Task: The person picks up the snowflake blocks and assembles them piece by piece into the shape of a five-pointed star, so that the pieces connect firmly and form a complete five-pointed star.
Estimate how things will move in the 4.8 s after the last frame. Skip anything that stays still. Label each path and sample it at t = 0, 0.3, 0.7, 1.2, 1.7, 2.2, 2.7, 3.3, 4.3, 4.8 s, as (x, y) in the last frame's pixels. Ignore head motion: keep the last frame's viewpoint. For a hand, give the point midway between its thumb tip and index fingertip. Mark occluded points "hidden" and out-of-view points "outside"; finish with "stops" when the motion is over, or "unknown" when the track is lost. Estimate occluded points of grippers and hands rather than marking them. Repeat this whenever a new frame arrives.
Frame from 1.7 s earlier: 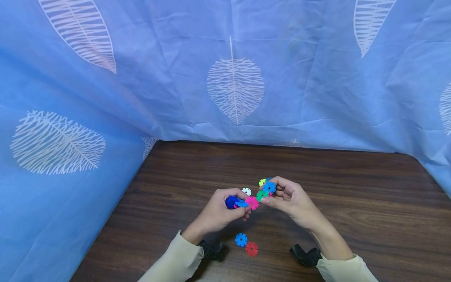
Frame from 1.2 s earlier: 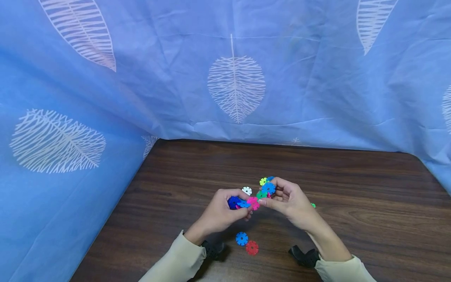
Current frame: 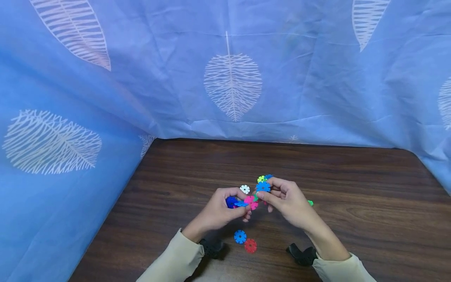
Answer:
dark blue and pink snowflake block assembly: (240, 204) (240, 203) (237, 212) (233, 212) (230, 213) (234, 213) (236, 212) (240, 216) (240, 227) (244, 228)
blue, green and pink snowflake block cluster: (261, 190) (257, 187) (239, 185) (235, 184) (232, 184) (234, 185) (235, 185) (236, 190) (231, 200) (232, 201)
orange, white and green snowflake block cluster: (310, 204) (310, 204) (310, 204) (310, 204) (310, 204) (310, 204) (310, 204) (310, 204) (305, 209) (268, 194)
left hand: (256, 207) (255, 205) (252, 194) (247, 189) (245, 190) (245, 192) (247, 190) (247, 196) (251, 204) (254, 205)
right hand: (263, 194) (262, 194) (248, 193) (251, 195) (254, 201) (257, 197) (257, 196) (257, 199) (316, 204) (283, 199)

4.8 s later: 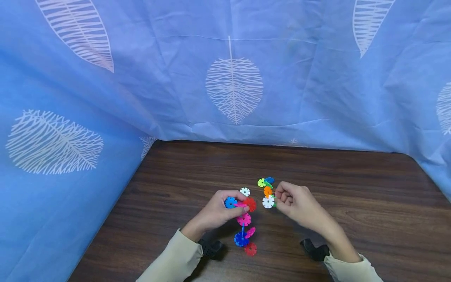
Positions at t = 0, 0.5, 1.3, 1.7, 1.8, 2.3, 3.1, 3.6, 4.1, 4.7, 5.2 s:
blue, green and pink snowflake block cluster: (233, 203) (232, 203) (234, 204) (236, 204) (235, 204) (233, 205) (227, 218) (227, 218) (229, 214) (227, 216) (226, 219)
red snowflake block: (250, 204) (251, 206) (253, 205) (253, 204) (252, 203) (253, 203) (236, 206) (235, 206) (235, 200) (238, 202) (237, 204)
orange, white and green snowflake block cluster: (268, 197) (259, 200) (265, 191) (264, 192) (263, 192) (260, 189) (241, 187) (237, 187) (235, 183) stops
white snowflake block: (245, 191) (245, 191) (245, 191) (245, 191) (245, 191) (245, 191) (245, 191) (247, 194) (252, 197) (250, 194) (248, 194)
left hand: (255, 208) (256, 208) (257, 208) (257, 208) (257, 208) (257, 200) (247, 195) (245, 191) stops
right hand: (283, 202) (268, 198) (269, 195) (267, 198) (266, 199) (267, 192) (254, 188) (253, 195) (258, 199) (255, 198) (255, 196)

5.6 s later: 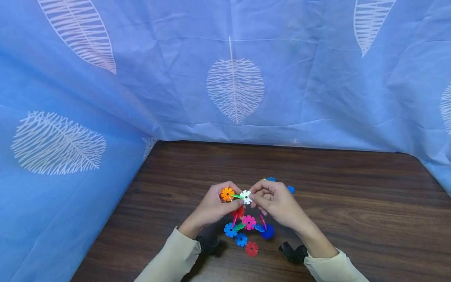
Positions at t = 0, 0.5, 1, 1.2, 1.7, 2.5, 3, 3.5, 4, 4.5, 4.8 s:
dark blue and pink snowflake block assembly: (258, 228) (256, 229) (258, 233) (259, 230) (261, 238) (263, 228) (262, 225) (262, 220) (263, 220) (248, 213) (245, 210)
blue, green and pink snowflake block cluster: (233, 228) (230, 228) (233, 232) (234, 231) (235, 235) (237, 229) (237, 226) (238, 226) (243, 237) (230, 229) (226, 227)
red snowflake block: (239, 212) (237, 214) (240, 218) (239, 216) (241, 221) (243, 216) (242, 214) (240, 210) (240, 218) (225, 212) (221, 210)
orange, white and green snowflake block cluster: (230, 195) (228, 197) (230, 200) (230, 199) (231, 202) (233, 200) (232, 199) (228, 194) (229, 214) (217, 209) (214, 207)
white snowflake block: (246, 197) (245, 200) (247, 203) (247, 202) (249, 206) (250, 202) (248, 199) (244, 193) (241, 203) (226, 197) (221, 195)
white and blue snowflake block cluster: (290, 190) (290, 190) (282, 192) (268, 185) (252, 200) (260, 190) (257, 188) (254, 183) (246, 186) (230, 180) (224, 178)
left hand: (249, 199) (248, 202) (252, 206) (252, 204) (253, 208) (255, 204) (254, 202) (250, 198) (249, 193) (235, 187) (231, 186)
right hand: (254, 197) (291, 180) (294, 190) (283, 191) (264, 195) (265, 193) (263, 195) (262, 192) (257, 196) (266, 228) (255, 250)

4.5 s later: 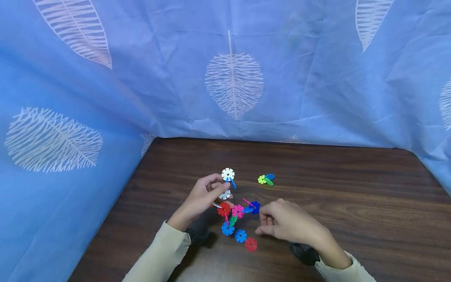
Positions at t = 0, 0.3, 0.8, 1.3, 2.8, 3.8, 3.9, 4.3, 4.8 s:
dark blue and pink snowflake block assembly: (247, 210) (244, 208) (248, 210) (252, 211) (255, 209) (250, 207) (251, 206) (253, 211) (256, 218)
blue, green and pink snowflake block cluster: (229, 226) (225, 224) (229, 227) (234, 228) (241, 232) (239, 229) (239, 230) (241, 235) (241, 241)
red snowflake block: (224, 209) (220, 207) (224, 210) (228, 211) (232, 217) (229, 215) (229, 214) (230, 219) (230, 223)
orange, white and green snowflake block cluster: (216, 206) (213, 204) (212, 206) (219, 207) (217, 219) (213, 216) (214, 216) (213, 219) (213, 221)
white snowflake block: (225, 194) (221, 192) (223, 194) (228, 196) (225, 203) (223, 201) (224, 201) (225, 205) (225, 209)
white and blue snowflake block cluster: (229, 178) (224, 176) (225, 178) (230, 179) (224, 186) (220, 184) (221, 185) stops
red snowflake block: (251, 244) (250, 244) (276, 214) (245, 192) (240, 192) (236, 189) (236, 190) (237, 193) (238, 197)
yellow, green and blue snowflake block cluster: (266, 179) (266, 179) (266, 179) hidden (264, 180) (255, 177) (250, 178) (242, 187) (247, 188)
left hand: (235, 184) (230, 183) (232, 185) (238, 186) (244, 195) (241, 192) (241, 192) (242, 194) (244, 198)
right hand: (265, 225) (254, 247) (275, 211) (254, 191) (267, 178) (267, 181) (262, 184) (250, 187) (251, 193)

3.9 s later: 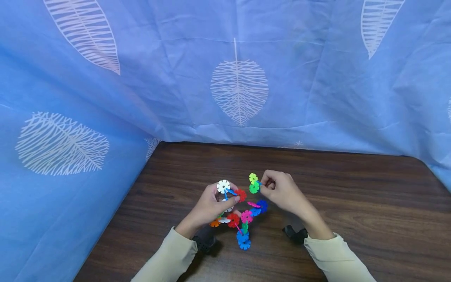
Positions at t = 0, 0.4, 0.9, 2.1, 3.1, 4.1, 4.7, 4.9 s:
dark blue and pink snowflake block assembly: (255, 212) (258, 217) (260, 224) (258, 210) (251, 190) (247, 189) stops
blue, green and pink snowflake block cluster: (243, 236) (246, 241) (245, 247) (249, 231) (256, 213) (250, 212) stops
red snowflake block: (233, 220) (234, 224) (234, 229) (237, 218) (240, 210) (235, 208) stops
white snowflake block: (228, 207) (229, 211) (229, 214) (228, 208) (226, 203) (220, 201) stops
white and blue snowflake block cluster: (225, 190) (225, 190) (227, 192) (223, 189) (211, 188) (206, 187) stops
red snowflake block: (240, 195) (242, 198) (243, 203) (239, 191) (230, 184) (224, 182) stops
yellow, green and blue snowflake block cluster: (254, 183) (247, 192) (252, 194) (254, 186) (236, 170) (227, 168) stops
blue snowflake block: (245, 244) (245, 244) (245, 244) (245, 244) (245, 244) (243, 242) (253, 242) (255, 242)
left hand: (245, 197) (247, 200) (249, 203) (245, 196) (235, 185) (230, 180) stops
right hand: (267, 189) (255, 193) (256, 199) (252, 191) unknown

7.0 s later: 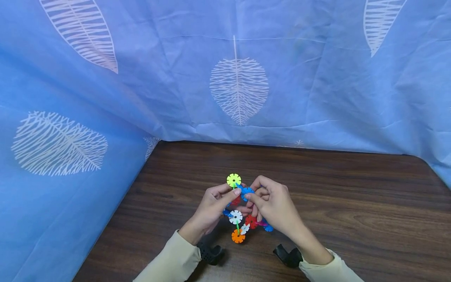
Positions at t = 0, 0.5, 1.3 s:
dark blue and pink snowflake block assembly: (255, 203) (258, 196) (262, 192)
blue, green and pink snowflake block cluster: (268, 227) (266, 221) (270, 214)
red snowflake block: (236, 201) (232, 198) (230, 193)
right hand: (252, 195) (263, 184) (261, 186)

